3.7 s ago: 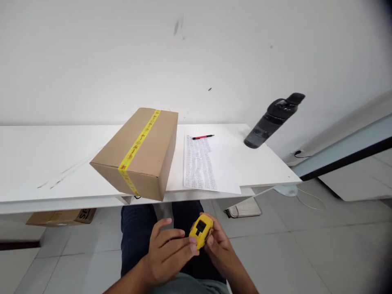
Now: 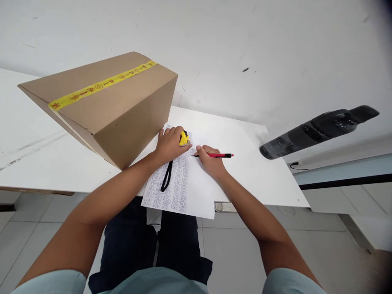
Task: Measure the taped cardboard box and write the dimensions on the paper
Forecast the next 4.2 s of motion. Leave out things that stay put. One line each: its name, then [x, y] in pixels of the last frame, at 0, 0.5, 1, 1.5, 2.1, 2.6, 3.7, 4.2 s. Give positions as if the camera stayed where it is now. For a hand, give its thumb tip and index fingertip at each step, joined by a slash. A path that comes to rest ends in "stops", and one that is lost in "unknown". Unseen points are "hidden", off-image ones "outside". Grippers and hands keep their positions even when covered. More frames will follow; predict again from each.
yellow tape measure: [183, 138] [183, 139] [183, 139] [182, 138] [187, 142] [204, 153] [178, 59] [175, 58]
red and black pen: [213, 155] [214, 154] [215, 154] [216, 153] [197, 142] [192, 142] stops
left hand: [190, 145]/[183, 134] [190, 145]/[183, 134] [190, 145]/[183, 134] [192, 145]/[182, 133] [195, 152]/[194, 131] [203, 165]/[208, 148] [92, 143]/[79, 132] [134, 140]/[83, 119]
right hand: [195, 146]/[200, 159] [197, 146]/[202, 158] [198, 146]/[203, 158] [200, 144]/[201, 156] [203, 143]/[202, 136] [206, 150]/[197, 151] [178, 61]/[184, 52] [179, 60]/[181, 49]

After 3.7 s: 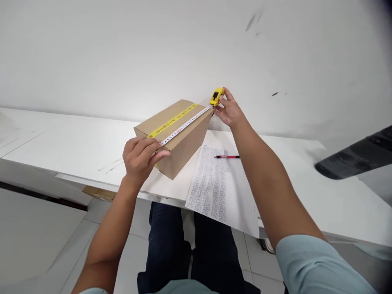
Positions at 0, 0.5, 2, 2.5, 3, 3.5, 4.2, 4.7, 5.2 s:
yellow tape measure: [217, 97] [215, 97] [267, 208] [269, 184] [283, 162] [244, 158] [232, 184] [276, 182] [270, 212]
cardboard box with yellow tape: [174, 136] [176, 130] [189, 160] [174, 146] [177, 150] [183, 148] [191, 146] [193, 152] [199, 167]
sheet of paper with handwriting: [222, 188] [222, 188] [222, 188] [261, 225] [272, 211] stops
left hand: [167, 151]/[159, 146] [187, 151]/[165, 138] [252, 228]/[243, 214] [241, 157]/[230, 138] [207, 178]/[208, 169] [161, 175]/[160, 156] [187, 164]/[181, 145] [169, 170]/[168, 153] unknown
right hand: [215, 96]/[219, 89] [216, 96]/[217, 88] [270, 221]/[266, 177] [271, 185]/[264, 174] [284, 162]/[287, 158] [254, 159]/[252, 151] [231, 184]/[226, 185] [281, 193]/[265, 177] [283, 245]/[246, 196]

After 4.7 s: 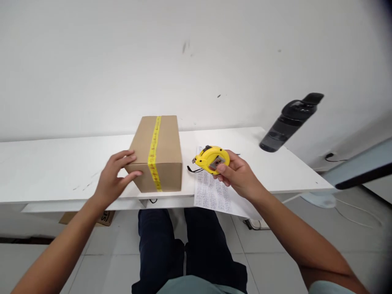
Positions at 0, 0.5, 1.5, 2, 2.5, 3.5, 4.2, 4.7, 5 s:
yellow tape measure: [213, 160] [187, 180] [193, 161] [212, 191] [213, 180] [149, 201] [196, 152] [191, 150] [197, 156]
cardboard box with yellow tape: [157, 153] [151, 159] [151, 159] [151, 159] [139, 158] [153, 164] stops
right hand: [213, 166]/[209, 159] [202, 194]/[186, 172] [211, 162]/[203, 150] [223, 193]/[213, 180] [218, 179]/[214, 175] [170, 193]/[167, 184] [207, 148]/[200, 138] [200, 152]/[193, 142] [208, 159]/[200, 147]

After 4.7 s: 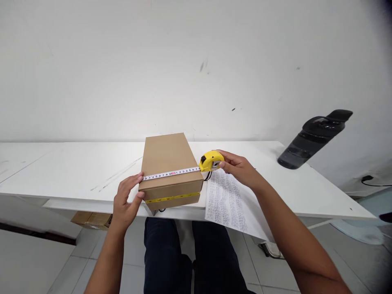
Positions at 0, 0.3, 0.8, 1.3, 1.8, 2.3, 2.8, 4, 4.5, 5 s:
yellow tape measure: [211, 161] [219, 168] [193, 198] [166, 151] [139, 139] stops
red and black pen: [238, 174] [238, 174] [238, 174] [241, 173] [242, 173] [251, 170] [229, 180] [229, 176] stops
sheet of paper with handwriting: [236, 196] [236, 196] [236, 196] [236, 196] [240, 195] [226, 203] [206, 198] stops
left hand: [142, 191]/[143, 178] [142, 198]/[140, 191] [184, 220]/[169, 221] [179, 205]/[158, 203] [238, 193]/[229, 172] [218, 169]/[211, 159] [207, 168]/[204, 160] [207, 169]/[204, 161] unknown
right hand: [216, 163]/[209, 152] [225, 171]/[216, 158] [195, 188]/[184, 185] [167, 139]/[169, 144] [255, 172]/[250, 168] [237, 166]/[236, 163] [207, 170]/[209, 173] [206, 173]/[217, 180] stops

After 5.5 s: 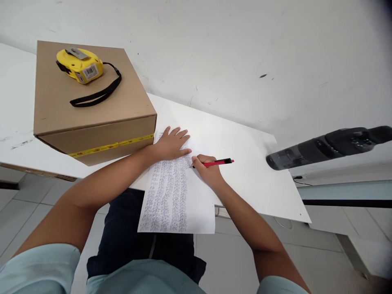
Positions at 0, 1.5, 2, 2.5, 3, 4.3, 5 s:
yellow tape measure: [80, 65] [72, 73] [137, 136] [161, 126] [164, 97] [186, 166] [198, 159]
cardboard box with yellow tape: [92, 103] [92, 103] [92, 103] [92, 103] [92, 103] [89, 115] [102, 122]
red and black pen: [213, 163] [197, 152] [203, 155] [215, 161] [246, 175] stops
left hand: [191, 151]/[190, 138] [80, 62]/[29, 8] [125, 177]/[127, 118] unknown
right hand: [191, 157]/[201, 170] [208, 154]/[206, 145] [198, 199]/[192, 148] [129, 168]/[161, 117] [156, 103]/[168, 81] [181, 187]/[187, 172] [197, 169]/[204, 161]

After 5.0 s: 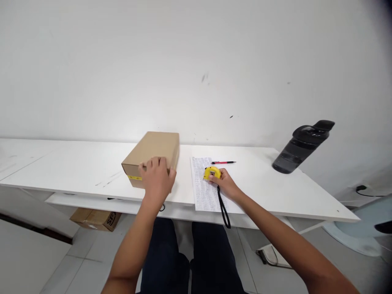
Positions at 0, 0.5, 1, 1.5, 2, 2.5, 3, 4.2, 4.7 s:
yellow tape measure: [212, 174] [215, 166] [184, 200] [211, 169] [199, 170] [210, 185] [196, 208] [178, 220] [192, 224]
cardboard box with yellow tape: [153, 158] [154, 172] [151, 171] [151, 171] [151, 171] [151, 171] [151, 171] [171, 173] [172, 167]
left hand: [169, 166]/[167, 160] [113, 179]/[120, 168] [164, 216]/[172, 219] [97, 172]/[90, 165] [119, 181]/[116, 169] [134, 221]/[135, 226] [172, 233]/[170, 222] [153, 139]/[150, 130] unknown
right hand: [208, 175]/[215, 173] [213, 169]/[217, 162] [182, 210]/[180, 188] [208, 175]/[213, 159] [196, 177]/[199, 161] [213, 190]/[210, 181] [199, 208]/[202, 179] [185, 227]/[172, 201] [205, 234]/[188, 206]

